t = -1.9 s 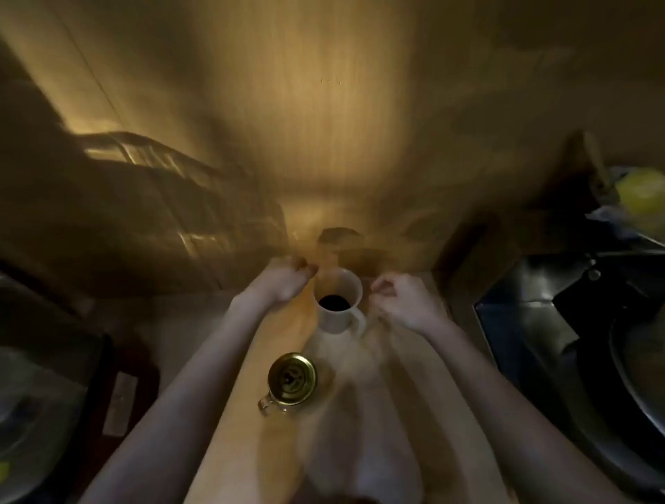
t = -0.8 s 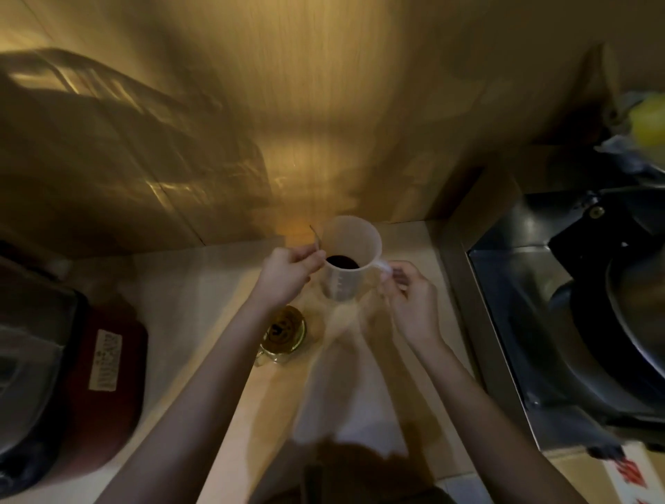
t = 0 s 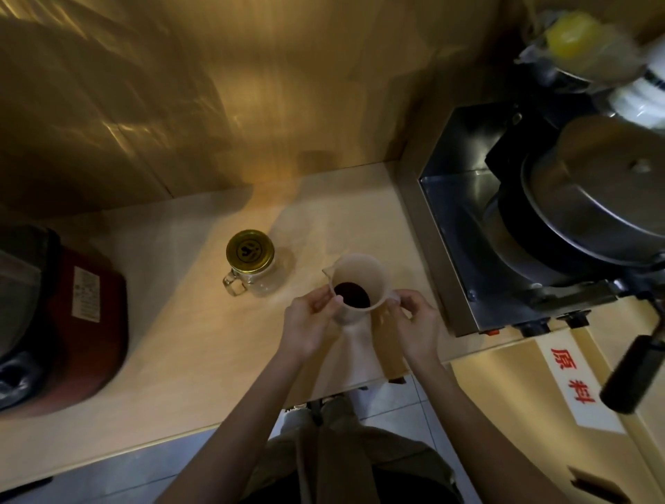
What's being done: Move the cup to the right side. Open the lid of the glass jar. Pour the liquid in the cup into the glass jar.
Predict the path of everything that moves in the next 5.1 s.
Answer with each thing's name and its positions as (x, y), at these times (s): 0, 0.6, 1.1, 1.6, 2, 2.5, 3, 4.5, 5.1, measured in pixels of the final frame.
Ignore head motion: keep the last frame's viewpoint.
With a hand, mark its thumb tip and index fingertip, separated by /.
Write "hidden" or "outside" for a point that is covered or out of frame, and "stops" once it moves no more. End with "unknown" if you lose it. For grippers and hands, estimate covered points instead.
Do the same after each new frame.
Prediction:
translucent plastic measuring cup: (356, 287) (353, 293) (353, 293) (353, 293) (353, 293) (353, 293) (353, 293) (318, 244) (321, 235)
gold metal jar lid: (250, 250) (250, 250) (246, 253) (263, 216) (292, 239) (292, 250) stops
left hand: (340, 296)/(343, 280) (284, 289)/(285, 283) (268, 296)/(219, 248) (263, 282)/(236, 248) (263, 281)/(237, 249) (264, 281)/(237, 248) (272, 286)/(238, 253) (230, 274)/(250, 289) (239, 244)/(239, 278)
right hand: (390, 300)/(391, 297) (380, 264)/(371, 243) (236, 280)/(235, 216) (246, 240)/(252, 194) (291, 259)/(288, 219) (297, 269)/(288, 228) (325, 226)/(326, 227) (343, 233)/(352, 249) (338, 206)/(349, 225)

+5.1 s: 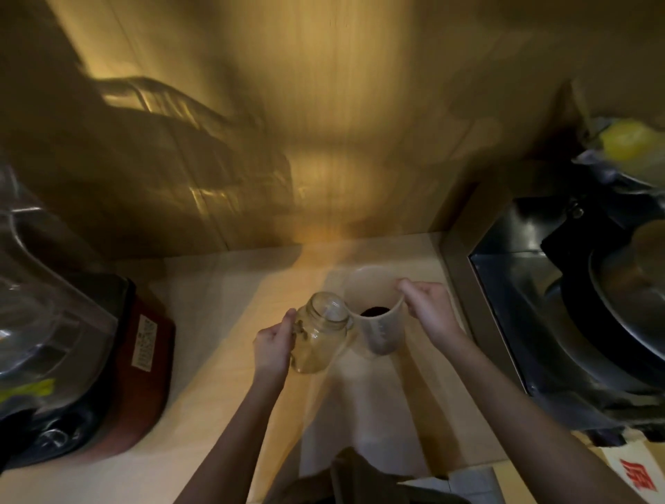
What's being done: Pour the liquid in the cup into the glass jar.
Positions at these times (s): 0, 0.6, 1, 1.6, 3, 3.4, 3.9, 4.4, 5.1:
translucent plastic measuring cup: (376, 309) (411, 196) (429, 125) (391, 129) (385, 139) (382, 140) (377, 148) (373, 144) (371, 139)
glass jar with handle: (318, 333) (322, 268) (326, 238) (317, 248) (337, 245) (336, 242) (334, 245) (332, 242) (333, 238)
left hand: (294, 309)/(292, 343) (312, 218)/(299, 265) (284, 165)/(285, 219) (276, 184)/(255, 242) (296, 193)/(293, 243) (293, 193)/(289, 241) (295, 195)/(299, 241) (287, 193)/(301, 236) (290, 191)/(299, 232)
right hand: (395, 282)/(407, 303) (417, 123)/(443, 168) (417, 23)/(482, 52) (361, 36)/(407, 77) (347, 52)/(387, 89) (346, 58)/(387, 86) (338, 62)/(379, 96) (334, 56)/(376, 97) (329, 51)/(370, 89)

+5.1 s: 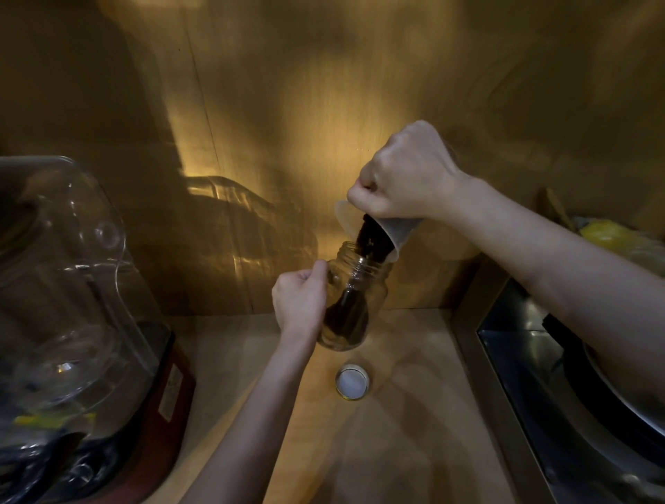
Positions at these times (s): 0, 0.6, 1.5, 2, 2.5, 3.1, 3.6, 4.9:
translucent plastic measuring cup: (384, 227) (384, 225) (381, 225) (378, 226) (374, 226) (372, 223) (372, 230) (383, 247)
glass jar with handle: (353, 298) (355, 295) (356, 297) (355, 297) (353, 294) (351, 293) (353, 296) (340, 329)
left hand: (321, 260)/(327, 291) (323, 255)/(328, 285) (323, 259)/(326, 284) (321, 261)/(324, 288) (320, 259)/(324, 287) (319, 259)/(323, 277) (320, 260)/(323, 282) (295, 296)/(294, 329)
right hand: (358, 173)/(384, 195) (359, 168)/(388, 189) (352, 170)/(386, 189) (350, 170)/(381, 192) (345, 175)/(376, 195) (345, 177)/(375, 193) (344, 180)/(375, 197) (396, 203)/(416, 231)

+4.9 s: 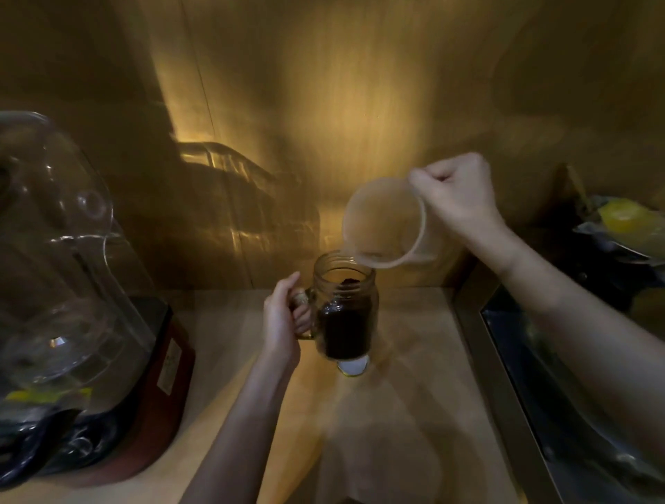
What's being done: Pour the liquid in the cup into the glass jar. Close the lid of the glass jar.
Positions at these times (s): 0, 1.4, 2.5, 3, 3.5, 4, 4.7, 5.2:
translucent plastic measuring cup: (393, 223) (356, 301) (356, 306) stops
glass jar with handle: (344, 310) (328, 373) (324, 384) (323, 384) (313, 389) (309, 389) (312, 391) (311, 378)
gold metal jar lid: (353, 365) (353, 365) (354, 359) (363, 363) (320, 377) (316, 379) (320, 384) (322, 372)
left hand: (297, 274)/(295, 308) (296, 371)/(306, 391) (295, 386)/(293, 366) (340, 413)/(311, 364) (340, 413)/(311, 364) (338, 412)/(309, 364) (338, 413)/(309, 366) (338, 402)/(314, 356)
right hand: (409, 175)/(429, 206) (381, 297)/(379, 316) (342, 375)/(362, 340) (361, 393)/(351, 332) (318, 398)/(302, 356) (304, 396)/(307, 357) (327, 401)/(297, 356) (319, 392)/(308, 341)

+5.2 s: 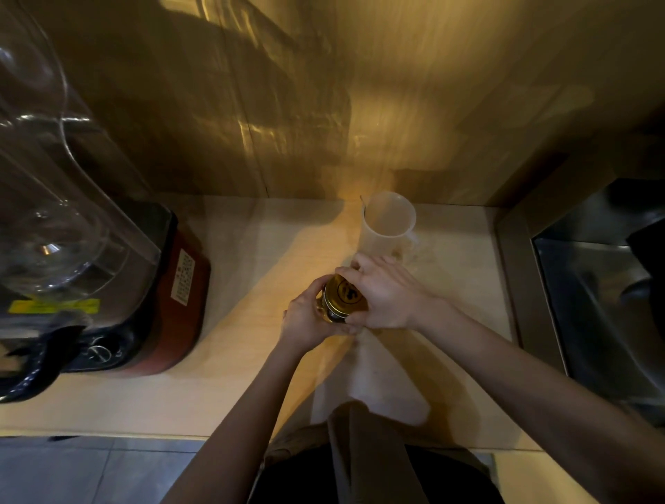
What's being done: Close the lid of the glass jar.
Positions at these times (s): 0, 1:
glass jar with handle: (336, 306) (357, 277)
gold metal jar lid: (345, 295) (360, 261)
left hand: (362, 328)/(337, 277) (365, 201)/(332, 160)
right hand: (342, 317)/(332, 262) (395, 136)/(399, 46)

